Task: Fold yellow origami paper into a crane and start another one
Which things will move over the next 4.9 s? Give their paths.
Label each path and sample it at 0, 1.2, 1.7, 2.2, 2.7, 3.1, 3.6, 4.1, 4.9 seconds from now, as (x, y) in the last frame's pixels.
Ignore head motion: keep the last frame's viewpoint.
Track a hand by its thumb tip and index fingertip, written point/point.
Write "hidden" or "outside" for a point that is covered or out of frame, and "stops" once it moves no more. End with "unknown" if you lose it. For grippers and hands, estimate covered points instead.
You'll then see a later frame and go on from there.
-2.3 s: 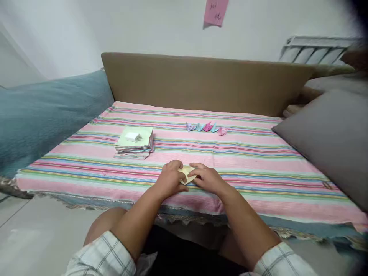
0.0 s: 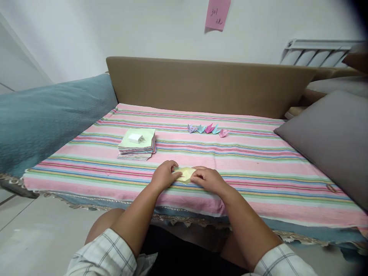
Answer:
yellow origami paper: (185, 174) (187, 174) (192, 175) (191, 175) (190, 174) (191, 174) (192, 175) stops
left hand: (180, 174)/(177, 169) (190, 181)/(189, 168) (190, 178)/(190, 172) (190, 178)/(190, 172) (190, 178)/(190, 172) (190, 178)/(190, 172) (189, 178)/(189, 173) stops
right hand: (191, 179)/(192, 182) (192, 177)/(192, 181) (196, 175)/(193, 168) (197, 177)/(194, 174) (194, 177)/(193, 181) (195, 178)/(196, 179) (197, 172)/(196, 171) (197, 173)/(195, 174) (206, 175)/(198, 172)

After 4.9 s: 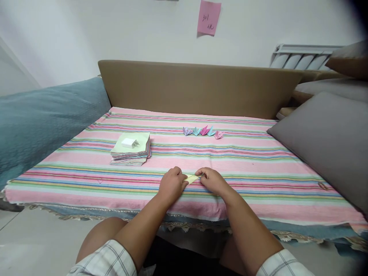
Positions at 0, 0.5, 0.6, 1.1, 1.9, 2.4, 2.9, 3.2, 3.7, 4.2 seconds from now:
yellow origami paper: (191, 179) (190, 178) (190, 178) (189, 177) (181, 179) (179, 179) (179, 179) (178, 179) (178, 178) (176, 181)
left hand: (186, 182)/(187, 179) (187, 183)/(186, 178) (187, 183)/(186, 178) (185, 182)/(186, 172) (179, 191)/(178, 182) (179, 194)/(179, 189) (179, 194)/(176, 166) (181, 194)/(178, 169) (182, 193)/(178, 170) (181, 192)/(172, 182)
right hand: (203, 178)/(195, 175) (200, 179)/(195, 180) (200, 178)/(195, 180) (197, 178)/(196, 177) (192, 186)/(182, 186) (191, 189)/(180, 189) (186, 184)/(184, 187) (186, 182)/(183, 182) (185, 183)/(183, 183) (183, 184)/(179, 176)

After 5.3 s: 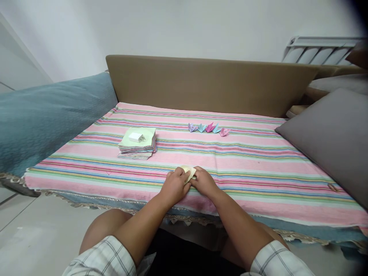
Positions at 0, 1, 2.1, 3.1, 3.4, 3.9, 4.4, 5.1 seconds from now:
left hand: (189, 184)/(191, 174) (191, 181)/(187, 180) (190, 181)/(189, 181) (191, 181)/(191, 180) stops
right hand: (189, 179)/(188, 179) (195, 173)/(193, 169) (202, 177)/(201, 174) (198, 172)/(198, 175) (198, 173)/(197, 177) (204, 172)/(200, 170) (203, 178)/(199, 172) (206, 179)/(198, 178)

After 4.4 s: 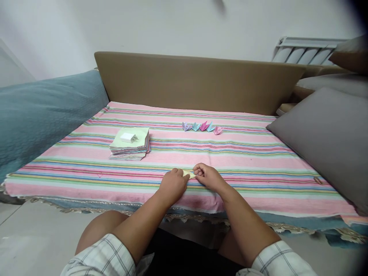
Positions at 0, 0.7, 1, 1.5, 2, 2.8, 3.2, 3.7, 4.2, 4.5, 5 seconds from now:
yellow origami paper: (190, 175) (189, 174) (189, 176) (184, 176) (183, 175) (179, 176) stops
left hand: (185, 181)/(187, 179) (186, 181)/(188, 178) (184, 182)/(185, 180) (181, 184)/(178, 183) (179, 178)/(178, 180) (167, 180)/(168, 178) (169, 177)/(163, 182) (167, 177)/(162, 180) (160, 176)/(163, 175) (179, 201)/(178, 183) (178, 201)/(178, 182)
right hand: (197, 177)/(193, 171) (201, 178)/(193, 177) (197, 180)/(189, 177) (191, 180)/(186, 178) (187, 177)/(187, 181) stops

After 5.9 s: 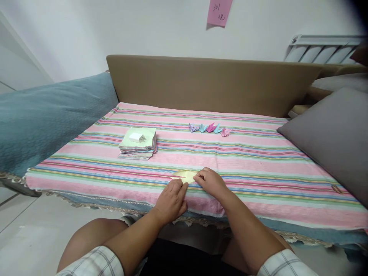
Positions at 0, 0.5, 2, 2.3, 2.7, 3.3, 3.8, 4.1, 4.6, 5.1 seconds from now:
right hand: (195, 176)/(196, 180) (198, 175)/(198, 178) (204, 181)/(203, 176) (205, 177)/(201, 174) (199, 181)/(195, 176) (196, 179)/(195, 177) (197, 177)/(196, 180) (197, 177)/(197, 180) (195, 180)/(198, 177) (203, 178)/(202, 174)

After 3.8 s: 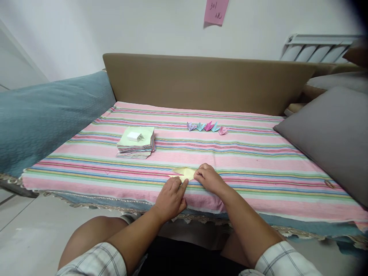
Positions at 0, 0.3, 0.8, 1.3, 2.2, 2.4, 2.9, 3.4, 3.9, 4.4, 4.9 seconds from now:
left hand: (182, 198)/(190, 181) (183, 198)/(189, 180) (183, 197)/(189, 180) (183, 197)/(189, 181) (183, 198)/(189, 181) (182, 199)/(185, 181) (182, 200)/(180, 178) (181, 199)/(181, 178) (179, 199)/(176, 177) (183, 194)/(184, 187) (190, 195)/(188, 178)
right hand: (195, 175)/(194, 178) (195, 175)/(196, 178) (193, 178)/(196, 175) (201, 176)/(200, 172) (197, 189)/(186, 180) (195, 189)/(185, 181) (193, 189)/(185, 182) (197, 187)/(192, 179) (202, 184)/(199, 179) (200, 180)/(199, 179) (200, 180)/(197, 180)

